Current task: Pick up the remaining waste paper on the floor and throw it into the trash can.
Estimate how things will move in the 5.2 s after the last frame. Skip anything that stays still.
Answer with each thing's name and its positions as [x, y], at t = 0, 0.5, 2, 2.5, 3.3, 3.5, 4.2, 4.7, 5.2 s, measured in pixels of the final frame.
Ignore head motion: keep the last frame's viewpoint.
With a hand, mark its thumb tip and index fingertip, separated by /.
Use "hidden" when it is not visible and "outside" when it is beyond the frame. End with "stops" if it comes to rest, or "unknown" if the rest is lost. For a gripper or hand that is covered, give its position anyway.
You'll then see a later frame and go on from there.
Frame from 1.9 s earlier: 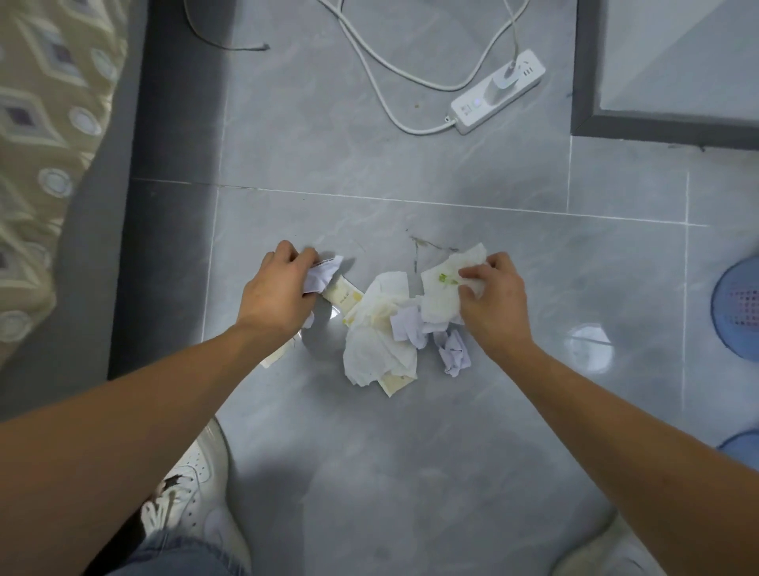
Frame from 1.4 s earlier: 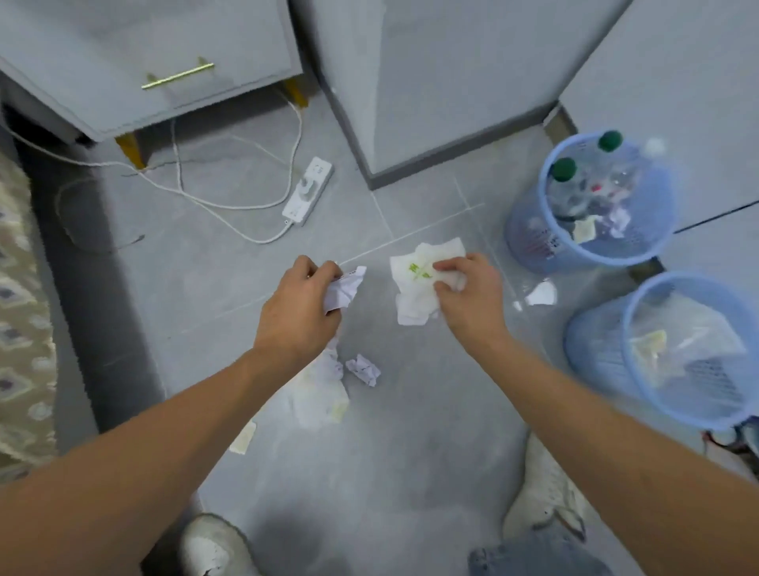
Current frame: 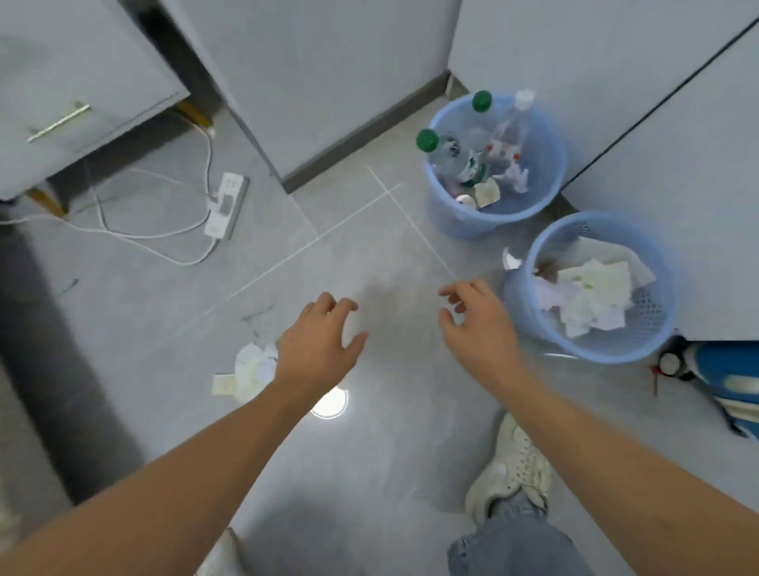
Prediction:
large white tissue: [251, 372] [251, 372] [272, 328] [555, 237] [575, 283] stops
small crumpled paper ball: [301, 372] [301, 372] [316, 305] [616, 251] [586, 298] stops
small yellowish paper packet: [224, 385] [224, 385] [224, 385] [224, 385] [224, 385] [234, 385] [269, 386] [280, 393] [469, 294]
small yellowish paper packet: [290, 414] [290, 414] [290, 414] [290, 414] [290, 414] [290, 414] [290, 414] [367, 370] [483, 303]
small yellowish paper packet: [198, 455] [198, 455] [198, 455] [198, 455] [198, 455] [198, 455] [187, 445] [221, 437] [414, 296]
left hand: [368, 330]/[357, 305] [238, 439]/[208, 407] [246, 345]/[241, 337] [537, 241]/[543, 225] [422, 296]/[415, 269] [275, 366]/[267, 343] [217, 465]/[205, 438] [223, 441]/[222, 441] [410, 305]/[417, 298]
right hand: [446, 314]/[443, 299] [288, 395]/[273, 368] [323, 310]/[311, 301] [641, 253]/[631, 241] [492, 300]/[490, 264] [350, 351]/[347, 320] [280, 428]/[254, 393] [280, 397]/[277, 393] [469, 304]/[472, 293]

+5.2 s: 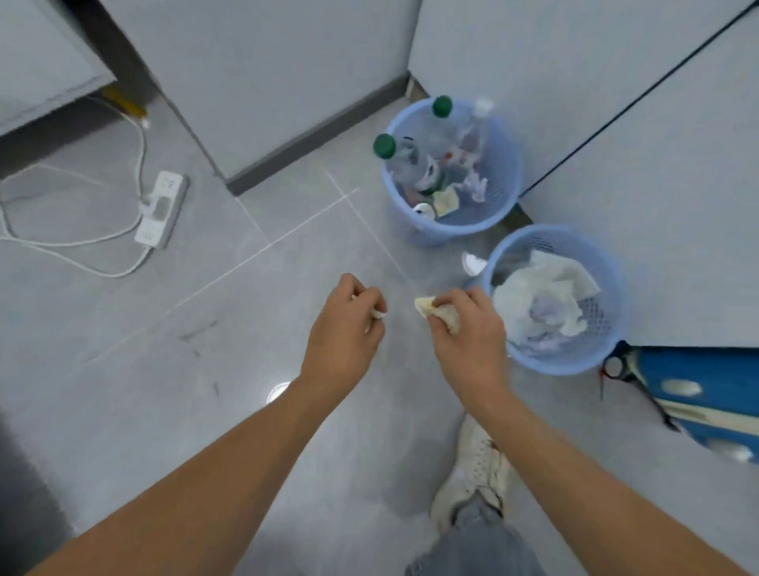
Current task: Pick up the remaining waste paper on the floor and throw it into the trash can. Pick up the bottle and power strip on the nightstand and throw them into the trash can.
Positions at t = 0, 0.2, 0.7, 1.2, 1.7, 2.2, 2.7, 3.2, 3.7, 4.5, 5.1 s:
small yellowish paper packet: [434, 309] [576, 304] hidden hidden hidden hidden hidden hidden hidden hidden [569, 310]
small yellowish paper packet: [448, 318] [586, 315] hidden hidden hidden hidden hidden hidden hidden hidden [570, 284]
small yellowish paper packet: [376, 314] [524, 299] hidden hidden hidden hidden hidden hidden hidden hidden [532, 325]
clear bottle with white cap: hidden hidden hidden outside outside hidden outside hidden hidden [506, 5] [470, 140]
red-label bottle with yellow cap: hidden hidden hidden outside outside outside outside hidden hidden [605, 41] [507, 153]
left hand: [373, 323]/[380, 315] [523, 307]/[533, 297] [451, 291]/[445, 271] outside unknown
right hand: [435, 320]/[438, 310] [572, 304]/[578, 295] [521, 314]/[513, 286] [1, 320]/outside unknown

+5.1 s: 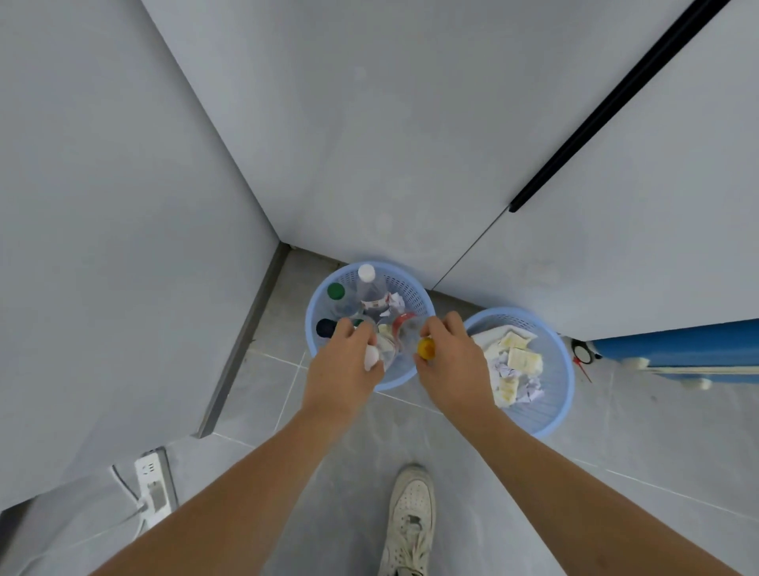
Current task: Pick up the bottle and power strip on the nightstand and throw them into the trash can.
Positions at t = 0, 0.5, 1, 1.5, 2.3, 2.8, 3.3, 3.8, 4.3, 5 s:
clear bottle with white cap: [381, 348] [364, 331] [356, 336] [363, 348] [360, 354] stops
red-label bottle with yellow cap: [412, 334] [408, 326] [406, 331] [386, 377] [390, 371] stops
green bottle with white cap: outside outside outside outside outside outside outside outside outside [439, 477]
clear plastic cup: outside outside outside outside outside outside outside outside outside [186, 531]
left hand: [382, 362]/[373, 347] [347, 319]/[339, 306] [352, 353]/[339, 335] [363, 384]/[340, 336] outside unknown
right hand: [420, 355]/[428, 342] [413, 340]/[419, 317] [412, 351]/[420, 325] [391, 415]/[387, 357] outside unknown

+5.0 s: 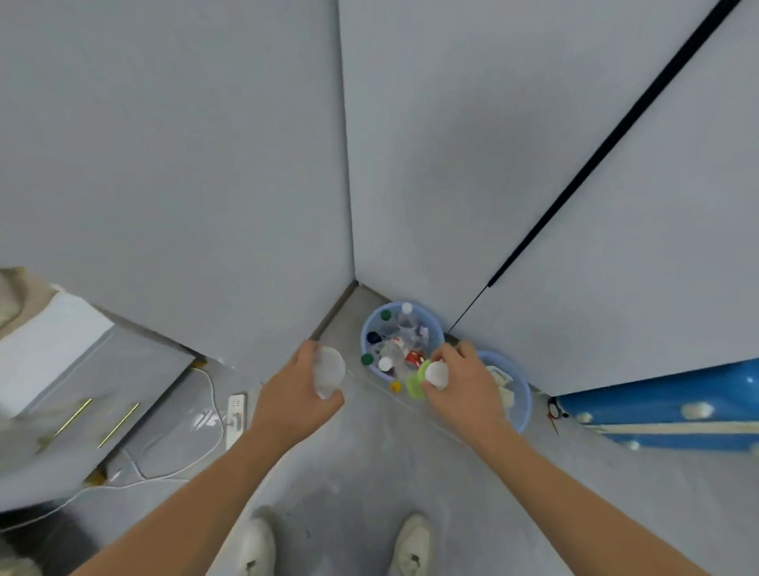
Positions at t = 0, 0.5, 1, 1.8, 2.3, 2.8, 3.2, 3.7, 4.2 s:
green bottle with white cap: [423, 379] [429, 341] stops
clear plastic cup: [326, 369] [376, 327] [398, 330] [393, 327] stops
left hand: [342, 391]/[323, 353] [378, 336]/[372, 311] [406, 336]/[398, 312] [383, 336]/[381, 327] [296, 379]/[291, 370] outside outside outside outside
right hand: [424, 379]/[436, 367] [428, 348]/[436, 335] [414, 347]/[428, 335] [418, 351]/[424, 345] [330, 398]/[331, 386] outside outside outside outside

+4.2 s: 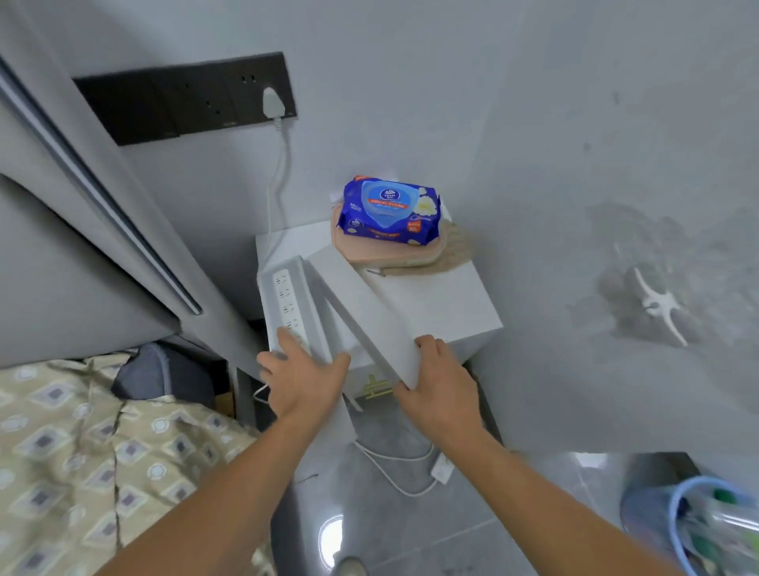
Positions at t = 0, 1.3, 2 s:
power strip package: [301, 338] outside outside
long gray box: [365, 316] outside outside
left hand: [346, 357]/[290, 332] outside outside
right hand: [394, 376]/[416, 350] outside outside

